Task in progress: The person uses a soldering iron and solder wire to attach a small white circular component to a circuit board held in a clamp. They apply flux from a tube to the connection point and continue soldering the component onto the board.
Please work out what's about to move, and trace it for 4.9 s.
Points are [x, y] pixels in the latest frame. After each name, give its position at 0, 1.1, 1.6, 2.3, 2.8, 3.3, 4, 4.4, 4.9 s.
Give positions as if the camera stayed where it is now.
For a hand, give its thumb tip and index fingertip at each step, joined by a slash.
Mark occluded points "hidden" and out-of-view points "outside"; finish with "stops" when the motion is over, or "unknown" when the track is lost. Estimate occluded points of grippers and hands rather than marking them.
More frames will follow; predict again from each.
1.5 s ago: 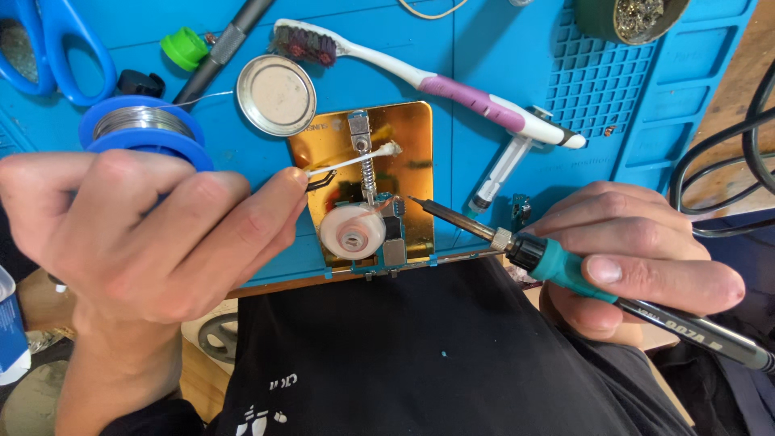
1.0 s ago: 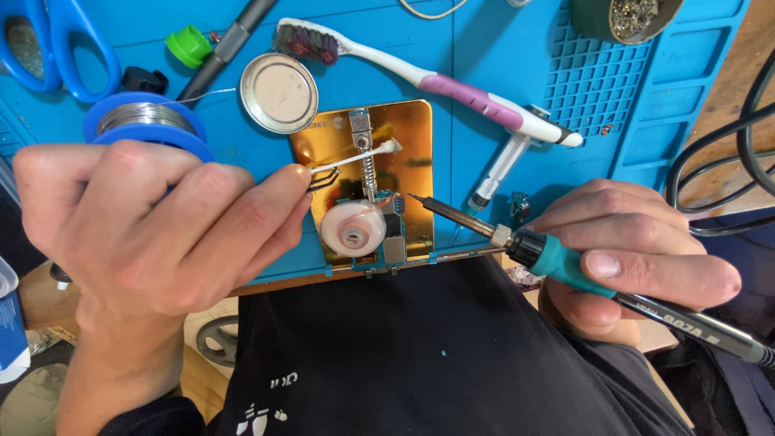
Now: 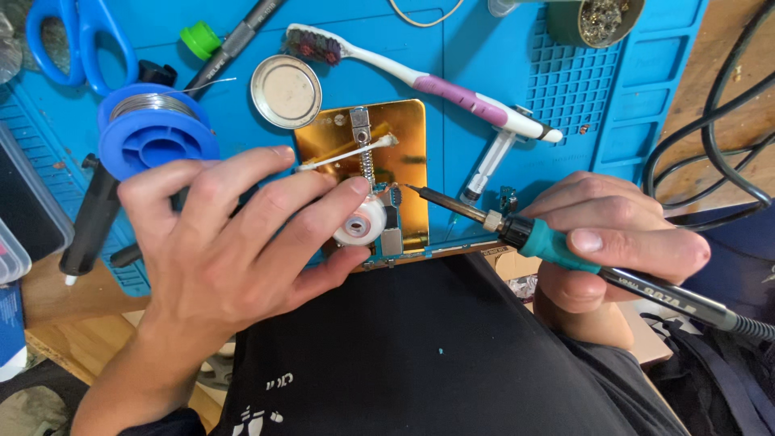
soldering iron with teal grip: [547, 243] [554, 243] [579, 249] [534, 231] [562, 253] [601, 232] [603, 213] [545, 228] [585, 207]
small white round spool with copper braid: [361, 222] [335, 222] [362, 245] [283, 249] stops
green and white flux tube: [501, 6] [501, 6] [501, 6] [352, 106] [401, 249] [447, 223] [468, 201] [417, 207] [447, 200]
left hand: [366, 232]/[354, 176] [349, 233]/[350, 232] [384, 324]/[370, 245] [377, 121]/[352, 93] [370, 291]/[393, 221] [265, 272]/[261, 256] [276, 263]/[272, 265] [283, 260]/[279, 261] [280, 258]/[285, 252]
right hand: [581, 289]/[596, 243] [586, 291]/[606, 243] [631, 307]/[617, 255] [552, 252]/[471, 219] [458, 280]/[513, 276] [491, 247]/[576, 287] [561, 253]/[515, 207] [457, 238]/[525, 283] [486, 228]/[531, 212]

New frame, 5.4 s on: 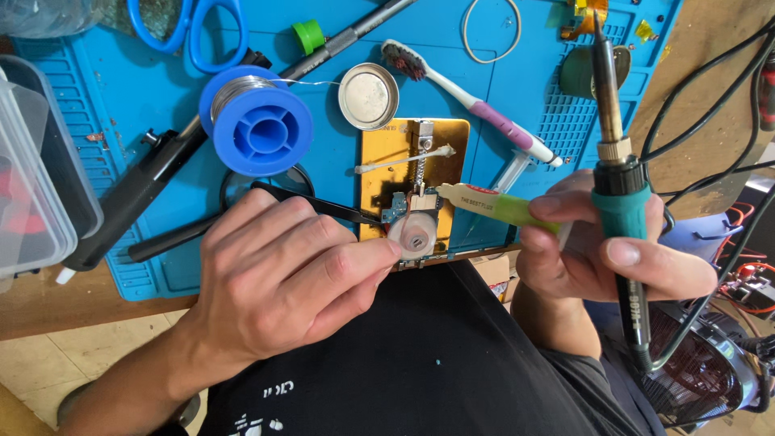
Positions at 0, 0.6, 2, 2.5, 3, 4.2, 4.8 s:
soldering iron with teal grip: [622, 214] [711, 184] [642, 204] [551, 200] [560, 191] [596, 182] [610, 195]
small white round spool with copper braid: [413, 236] [434, 242] [449, 241] [453, 241] [470, 253] [479, 251] [469, 268]
green and white flux tube: [501, 207] [569, 150] [564, 92] stops
left hand: [388, 249]/[386, 248] [419, 256]/[411, 240] [440, 230]/[436, 225] [442, 226]/[466, 228] [474, 236]/[468, 222] [489, 245]/[505, 241] [456, 260]/[465, 265]
right hand: [527, 228]/[622, 252] [598, 173]/[683, 217] [544, 216]/[639, 246] [477, 238]/[546, 243] [501, 252]/[530, 240] [524, 232]/[608, 222] [567, 260]/[615, 242]

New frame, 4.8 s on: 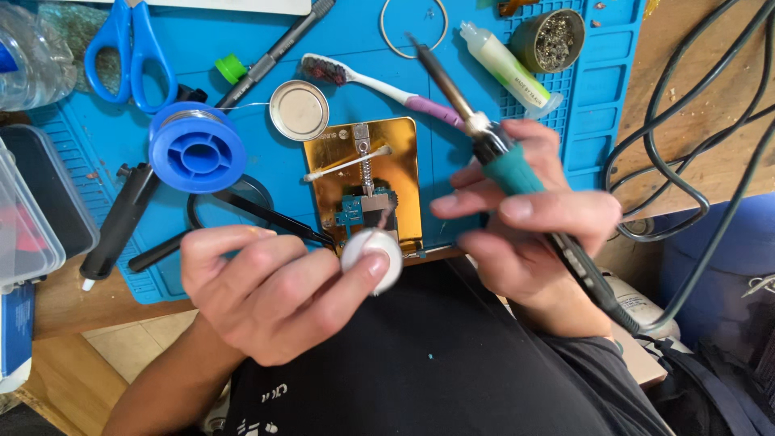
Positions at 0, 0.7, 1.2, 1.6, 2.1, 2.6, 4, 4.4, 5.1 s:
soldering iron with teal grip: [512, 172] [526, 239] [494, 242] [490, 239] [491, 238] [490, 241] [487, 239] stops
small white round spool with copper braid: [371, 259] [374, 225] [369, 219] stops
left hand: [376, 253]/[376, 257] [382, 226]/[377, 219] [378, 220]/[378, 212] [370, 217]/[377, 210] [373, 215]/[376, 210] [373, 218]/[378, 210] [367, 216]/[372, 210] stops
right hand: [479, 246]/[519, 223] [543, 269]/[560, 243] [516, 263]/[517, 243] [513, 259]/[522, 241] [516, 258]/[525, 242] [513, 262]/[523, 243] [509, 262]/[514, 242] stops

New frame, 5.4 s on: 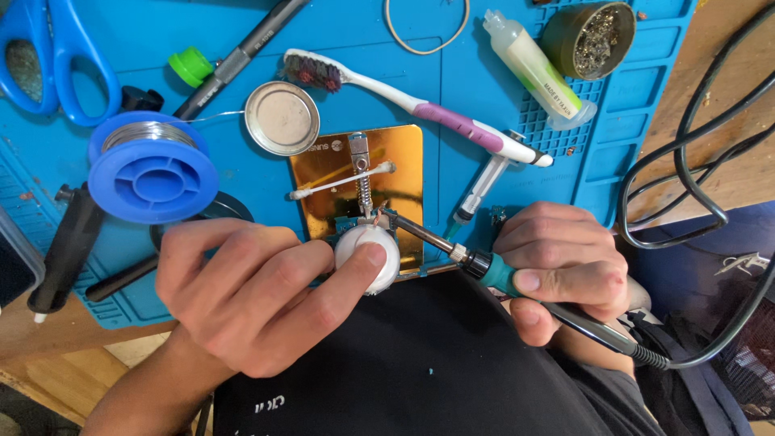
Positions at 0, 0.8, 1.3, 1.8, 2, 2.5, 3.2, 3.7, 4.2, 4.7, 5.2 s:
small white round spool with copper braid: [367, 258] [368, 256] [369, 255] [370, 257] [372, 254] [375, 254] [380, 256] stops
left hand: [365, 260]/[373, 250] [367, 253]/[375, 249] [370, 254]/[377, 250] [371, 253]/[378, 249] [369, 252]/[379, 247] [367, 253]/[382, 247] [376, 256]/[388, 249] [376, 253]/[386, 247] stops

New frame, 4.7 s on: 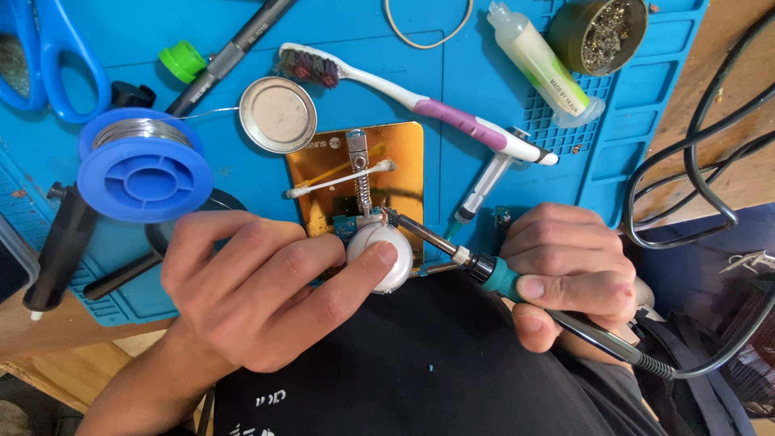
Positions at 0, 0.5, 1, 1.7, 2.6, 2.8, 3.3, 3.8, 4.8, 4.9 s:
soldering iron with teal grip: [504, 279] [500, 279] [498, 280] [500, 278] [507, 278] [525, 282] [502, 278] [506, 280] [510, 280] [521, 281]
small white round spool with copper braid: [379, 257] [382, 257] [380, 256] [380, 256] [380, 252] [382, 257] [381, 254] [377, 254] [367, 252] [363, 251]
left hand: [374, 255]/[388, 246] [378, 253]/[391, 248] [379, 252]/[389, 247] [379, 257]/[390, 247] [383, 250]/[390, 246] [391, 254]/[393, 247] [379, 251]/[392, 246] [375, 249]/[388, 247] [367, 235]/[375, 241] [359, 239]/[365, 238]
right hand: [528, 311]/[529, 287] [525, 312]/[531, 288] [524, 314]/[538, 290] [527, 312]/[537, 290] [532, 313]/[544, 288] [551, 321]/[570, 291] [529, 313]/[535, 287] [529, 312]/[536, 289] [534, 317]/[550, 292] [548, 336]/[568, 293]

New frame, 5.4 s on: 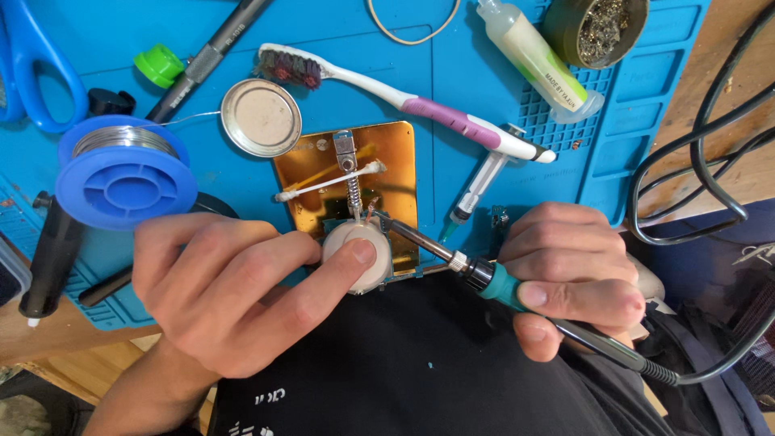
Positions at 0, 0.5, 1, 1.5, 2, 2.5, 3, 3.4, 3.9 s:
left hand: [356, 248]/[364, 246] [364, 253]/[367, 247] [367, 250]/[365, 244] [365, 249]/[369, 244] [366, 249]/[367, 244] [375, 246]/[372, 245] [374, 247]/[374, 245] [376, 246]/[371, 248] [380, 250]/[379, 246]
right hand: [529, 319]/[538, 295] [541, 319]/[554, 292] [524, 316]/[534, 291] [523, 313]/[527, 292] [525, 314]/[539, 292] [523, 315]/[534, 292] [518, 315]/[525, 290] [515, 317]/[526, 290] [520, 320]/[535, 293]

